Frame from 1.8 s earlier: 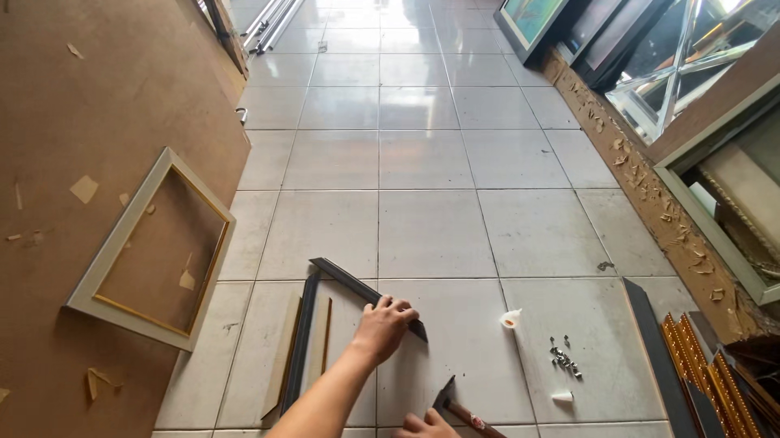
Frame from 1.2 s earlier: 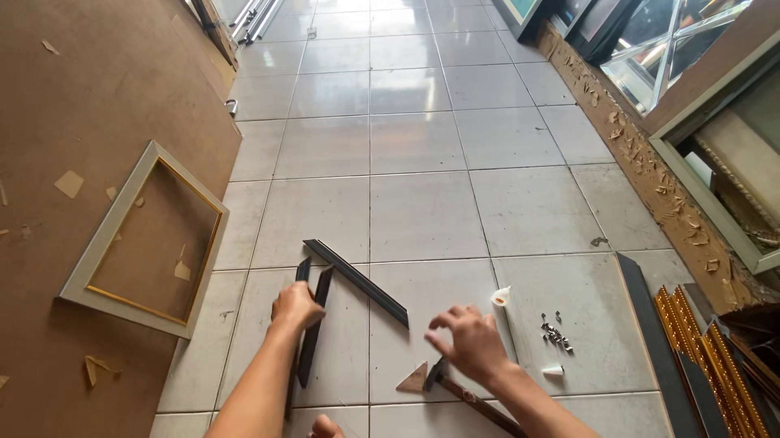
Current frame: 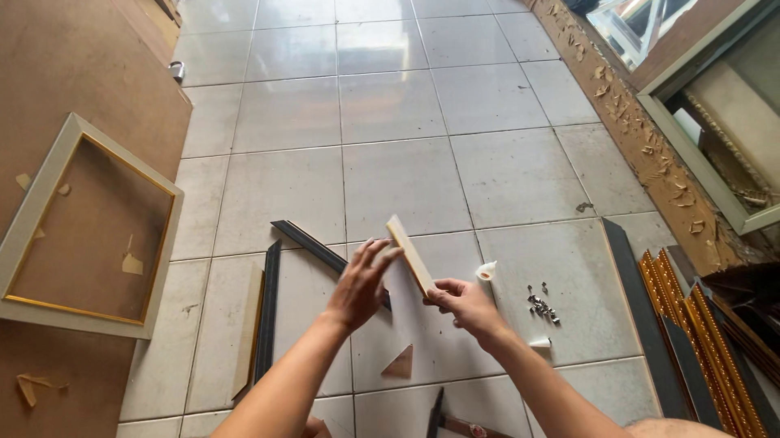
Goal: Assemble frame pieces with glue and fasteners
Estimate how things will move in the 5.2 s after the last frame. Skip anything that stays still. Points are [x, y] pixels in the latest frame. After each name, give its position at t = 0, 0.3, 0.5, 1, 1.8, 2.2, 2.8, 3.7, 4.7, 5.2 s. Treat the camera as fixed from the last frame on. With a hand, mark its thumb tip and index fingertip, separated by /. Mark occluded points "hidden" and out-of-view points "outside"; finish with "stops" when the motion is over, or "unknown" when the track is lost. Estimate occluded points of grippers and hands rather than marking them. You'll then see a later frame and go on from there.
long black frame moulding: [329, 259] [332, 260] [343, 268] [340, 269] [338, 274] [338, 274] [337, 261] [351, 280] stops
short black frame moulding: [411, 258] [425, 240] [423, 243] [421, 234] [427, 242] [416, 214] [445, 250] [447, 247] [434, 260] [439, 261]
small brown triangular piece: [400, 364] [400, 364] [400, 364] [400, 364] [400, 364] [400, 364] [391, 366] [426, 308] hidden hidden
left hand: [378, 280]/[400, 253] [378, 303]/[387, 288] [392, 303]/[402, 291] [401, 291]/[408, 284] [413, 250]/[415, 232] [414, 247]/[398, 234] [394, 281]/[399, 273] [408, 313]/[413, 308] stops
right hand: [428, 290]/[428, 287] [430, 280]/[444, 259] [428, 284]/[435, 266] [412, 302]/[409, 284] [443, 249]/[458, 222] [419, 269]/[418, 266] [388, 371]/[397, 352] [438, 294]/[437, 283] [427, 296]/[433, 316] [422, 295]/[426, 316]

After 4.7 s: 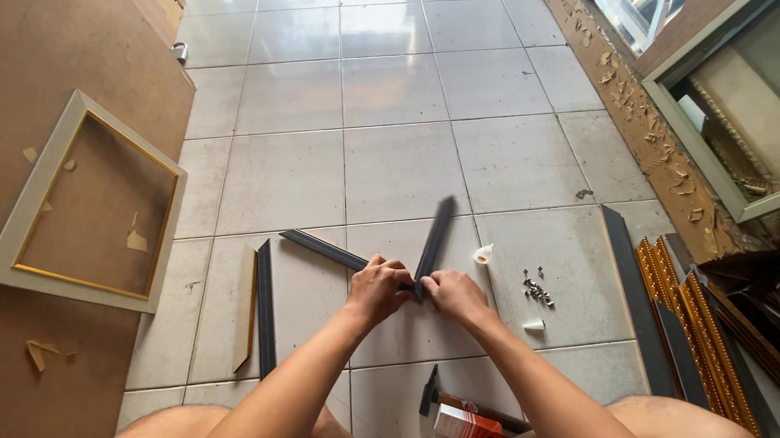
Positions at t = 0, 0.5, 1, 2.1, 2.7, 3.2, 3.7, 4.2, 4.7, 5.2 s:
small white glue bottle: [483, 254] [483, 254] [483, 254] [483, 254] [483, 257] [434, 310] stops
left hand: [408, 296]/[410, 288] [408, 295]/[411, 289] [409, 295]/[409, 288] [415, 299]/[426, 290] stops
right hand: [426, 278]/[431, 298] [421, 277]/[425, 298] [420, 279]/[426, 301] [424, 290]/[425, 303] [480, 263]/[492, 245] [431, 317]/[437, 318] [430, 305]/[437, 311] [428, 303]/[436, 311] [430, 303]/[438, 313] [432, 309]/[443, 321]

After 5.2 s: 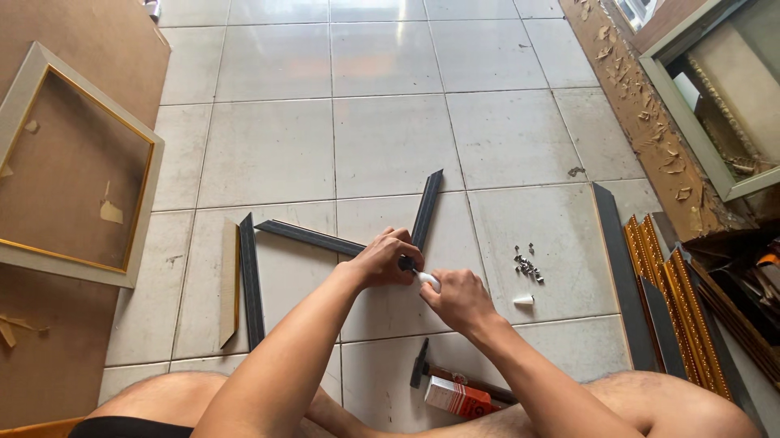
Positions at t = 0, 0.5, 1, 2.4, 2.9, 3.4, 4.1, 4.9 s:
long black frame moulding: [334, 243] [334, 243] [341, 236] [334, 222] stops
small white glue bottle: [429, 281] [454, 263] [470, 224] stops
left hand: [412, 276]/[418, 270] [413, 277]/[419, 271] [409, 275]/[422, 264] [384, 252]/[394, 244] [385, 252]/[395, 246] [381, 257]/[394, 247] [380, 273]/[395, 255] [381, 273]/[395, 256]
right hand: [426, 284]/[436, 295] [447, 274]/[447, 279] [468, 231]/[485, 208] [438, 285]/[416, 251] [436, 274]/[426, 251] [517, 247]/[518, 243] [410, 250]/[403, 243] [406, 249]/[403, 242]

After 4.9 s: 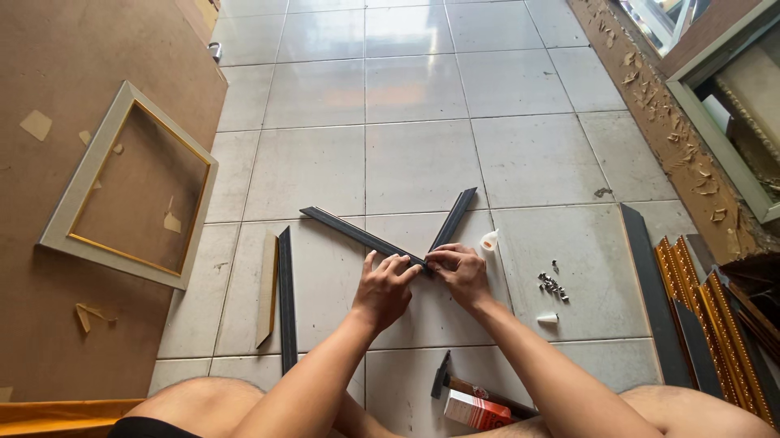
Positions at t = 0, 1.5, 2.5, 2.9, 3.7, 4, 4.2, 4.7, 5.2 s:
hammer with wooden handle: [459, 386] [438, 257] [430, 267] [432, 261] [471, 301] stops
left hand: [405, 287]/[418, 271] [415, 307]/[428, 273] [418, 311]/[429, 275] [418, 310]/[429, 273] [421, 309]/[427, 271] [429, 267]/[429, 266] [423, 257]/[423, 255] [413, 265]/[408, 257] [415, 292]/[417, 256]
right hand: [429, 265]/[426, 258] [448, 276]/[437, 246] [448, 276]/[441, 246] [447, 276]/[437, 249] [475, 297]/[480, 304] [525, 264]/[523, 263] [564, 255]/[567, 250] [480, 270]/[481, 264] [440, 256]/[432, 246]

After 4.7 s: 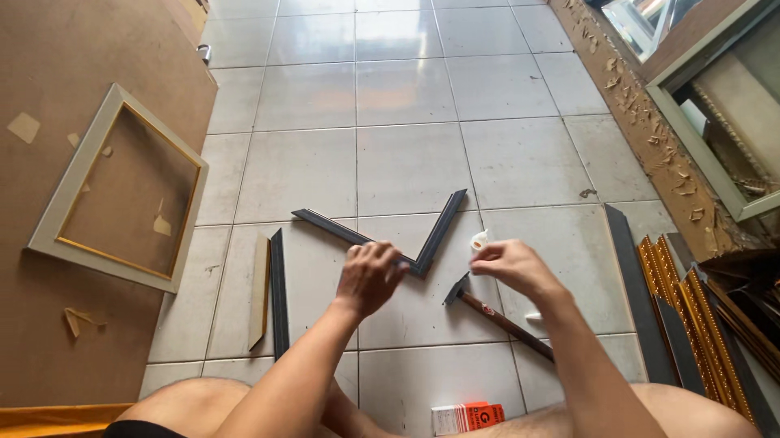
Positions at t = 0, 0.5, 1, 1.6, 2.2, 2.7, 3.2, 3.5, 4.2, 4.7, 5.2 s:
hammer with wooden handle: [474, 303] [474, 303] [474, 303] [474, 303] [467, 303] [427, 280] [431, 266] [440, 258] [443, 257] [437, 261] [436, 258]
left hand: [405, 266]/[399, 258] [407, 292]/[409, 257] [407, 294]/[410, 258] [407, 293]/[411, 258] [405, 293]/[409, 258] [406, 297]/[409, 264] [405, 299]/[409, 265] [406, 300]/[409, 264] [420, 270]/[417, 271] stops
right hand: [470, 269]/[471, 263] [431, 256]/[423, 247] [427, 264]/[425, 259] [426, 264]/[421, 263] [472, 314]/[479, 284] [447, 282]/[437, 255] [442, 275]/[432, 247] [450, 266]/[445, 238] [452, 277]/[449, 252] [446, 279]/[438, 253] [446, 277]/[439, 250]

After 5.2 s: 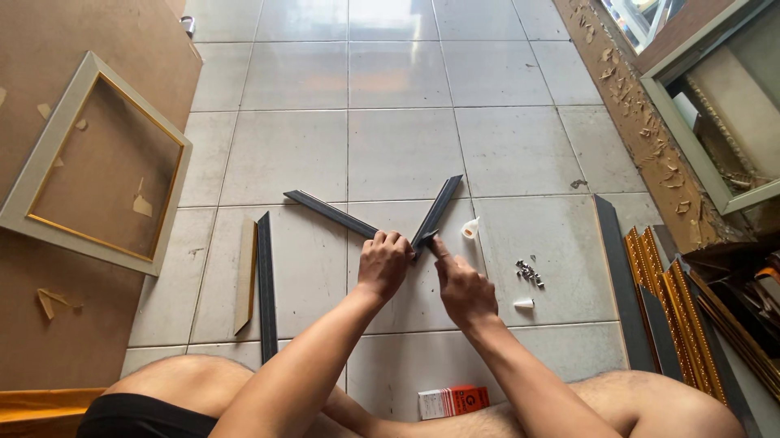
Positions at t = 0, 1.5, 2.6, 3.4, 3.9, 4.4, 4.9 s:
hammer with wooden handle: [430, 243] [442, 276] [452, 319] [452, 319] [452, 319] [445, 321] [421, 246]
left hand: [411, 256]/[405, 256] [412, 280]/[408, 277] [389, 277]/[405, 253] stops
right hand: [438, 264]/[432, 236] [447, 284]/[443, 277] [460, 240]/[462, 236] [418, 247]/[406, 239] [419, 251]/[409, 222] [454, 339]/[455, 327] [434, 272]/[420, 244]

